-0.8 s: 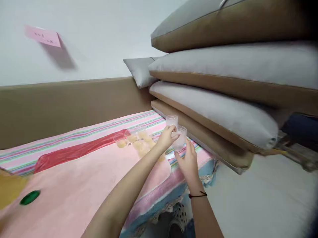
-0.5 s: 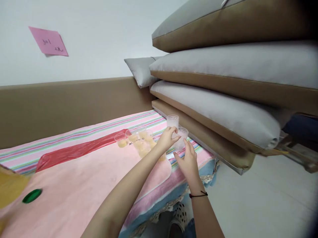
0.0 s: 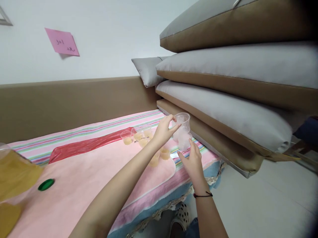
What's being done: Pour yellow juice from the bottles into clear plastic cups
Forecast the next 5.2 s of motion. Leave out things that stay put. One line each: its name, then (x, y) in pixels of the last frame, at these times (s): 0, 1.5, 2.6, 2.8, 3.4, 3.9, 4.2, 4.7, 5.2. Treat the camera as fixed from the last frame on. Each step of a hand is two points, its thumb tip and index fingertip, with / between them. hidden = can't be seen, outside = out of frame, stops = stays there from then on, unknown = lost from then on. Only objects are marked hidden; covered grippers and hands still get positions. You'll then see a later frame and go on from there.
large uncapped juice bottle with green handle: (7, 217) (7, 217) (7, 217) (7, 217) outside (11, 217) (49, 220) (122, 229) outside
clear plastic cup: (182, 122) (111, 196) stops
left hand: (180, 124)/(177, 123) (100, 208)/(99, 193) unknown
right hand: (180, 151)/(188, 139) (141, 177)/(153, 153) outside/(21, 235) outside outside outside outside/(26, 195) outside/(124, 193) outside/(149, 211)

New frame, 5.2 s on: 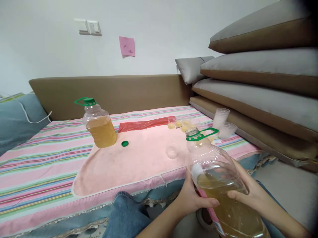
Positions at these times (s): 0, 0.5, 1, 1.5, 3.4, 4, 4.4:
large uncapped juice bottle with green handle: (221, 188) (221, 190) (223, 191) (226, 192) (223, 184) (222, 181) (221, 181)
left hand: (222, 207)/(206, 166) (213, 192)/(210, 167) (215, 195)/(216, 179) (215, 195)/(216, 180) (210, 186)/(216, 177) (208, 185)/(214, 174) (208, 184)/(214, 173)
right hand: (225, 187)/(221, 154) (217, 177)/(215, 150) (217, 178)/(213, 153) (218, 178)/(214, 152) (211, 171)/(209, 150) unknown

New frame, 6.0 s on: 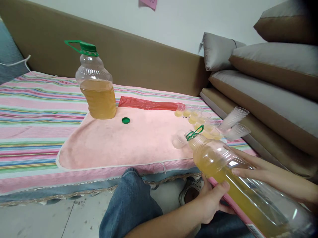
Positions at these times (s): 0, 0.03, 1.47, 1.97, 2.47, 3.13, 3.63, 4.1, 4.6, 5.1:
large uncapped juice bottle with green handle: (241, 184) (241, 184) (240, 182) (240, 181) (240, 181) (239, 181) (234, 177) (211, 164) (152, 129) (106, 107)
left hand: (227, 185)/(222, 171) (227, 184)/(222, 171) (227, 184)/(225, 173) (225, 183)/(224, 172) (226, 183)/(224, 172) (224, 182)/(223, 172) (223, 172)/(213, 159) (206, 185)/(191, 138) (141, 150)/(129, 124) (107, 142)/(92, 141)
right hand: (229, 167)/(220, 147) (229, 167)/(220, 147) (230, 167)/(219, 147) (227, 165)/(222, 146) (228, 165)/(222, 145) (227, 165)/(220, 145) (226, 157)/(221, 131) unknown

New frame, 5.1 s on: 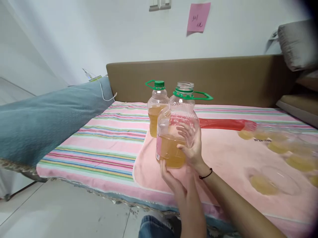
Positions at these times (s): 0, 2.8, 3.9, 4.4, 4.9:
large uncapped juice bottle with green handle: (177, 129) (163, 126) stops
clear plastic cup: (271, 182) (271, 182) (271, 182) (271, 182) (277, 173)

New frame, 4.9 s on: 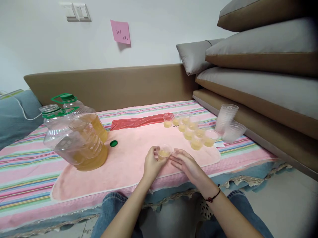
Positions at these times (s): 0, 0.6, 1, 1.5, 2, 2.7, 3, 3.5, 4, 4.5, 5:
clear plastic cup: (164, 153) (169, 122) (170, 124) (169, 124) (172, 128) stops
clear plastic cup: hidden hidden hidden hidden (243, 123) (240, 125) (241, 124) (243, 117) (205, 119) (161, 156) (160, 155)
left hand: (167, 157)/(161, 149) (176, 132)/(171, 128) (175, 129)/(170, 125) (175, 128)/(169, 123) (196, 122)/(196, 119) (242, 130)/(232, 116) (242, 129)/(232, 114) (248, 120)/(233, 107) (206, 126)/(190, 112) (162, 156)/(151, 142) (160, 162)/(152, 147)
right hand: (174, 153)/(175, 149) (187, 144)/(188, 141) (184, 145)/(186, 141) (185, 145)/(187, 140) (221, 133)/(223, 132) (254, 130)/(252, 128) (255, 129)/(250, 127) (254, 129)/(250, 127) (258, 128)/(256, 125) (198, 140)/(196, 135) (168, 159)/(170, 151)

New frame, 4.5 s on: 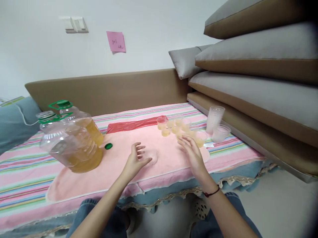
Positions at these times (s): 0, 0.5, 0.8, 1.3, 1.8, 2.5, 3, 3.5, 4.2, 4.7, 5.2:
large uncapped juice bottle with green handle: (72, 145) (72, 145) (72, 145) (72, 145) (77, 150) (85, 150) (139, 173) (185, 209) (192, 219) (191, 208) (187, 201)
clear plastic cup: (151, 157) (150, 157) (144, 163) stops
left hand: (151, 158)/(141, 145) (150, 164)/(143, 149) (134, 159)/(127, 146) (65, 161)/(43, 162) (48, 169)/(48, 165) (45, 167)/(59, 159) (117, 195)/(126, 160) (166, 233)/(177, 181) (175, 215)/(191, 199) (171, 203)/(191, 192) (168, 197)/(191, 188)
right hand: (182, 141)/(183, 137) (157, 161)/(160, 153) (160, 158)/(165, 149) (122, 171)/(120, 155) (68, 164)/(88, 134) (69, 162)/(98, 129) (133, 184)/(150, 141) (195, 201)/(199, 159) (185, 203)/(186, 163) (181, 189)/(183, 158) (175, 183)/(180, 154)

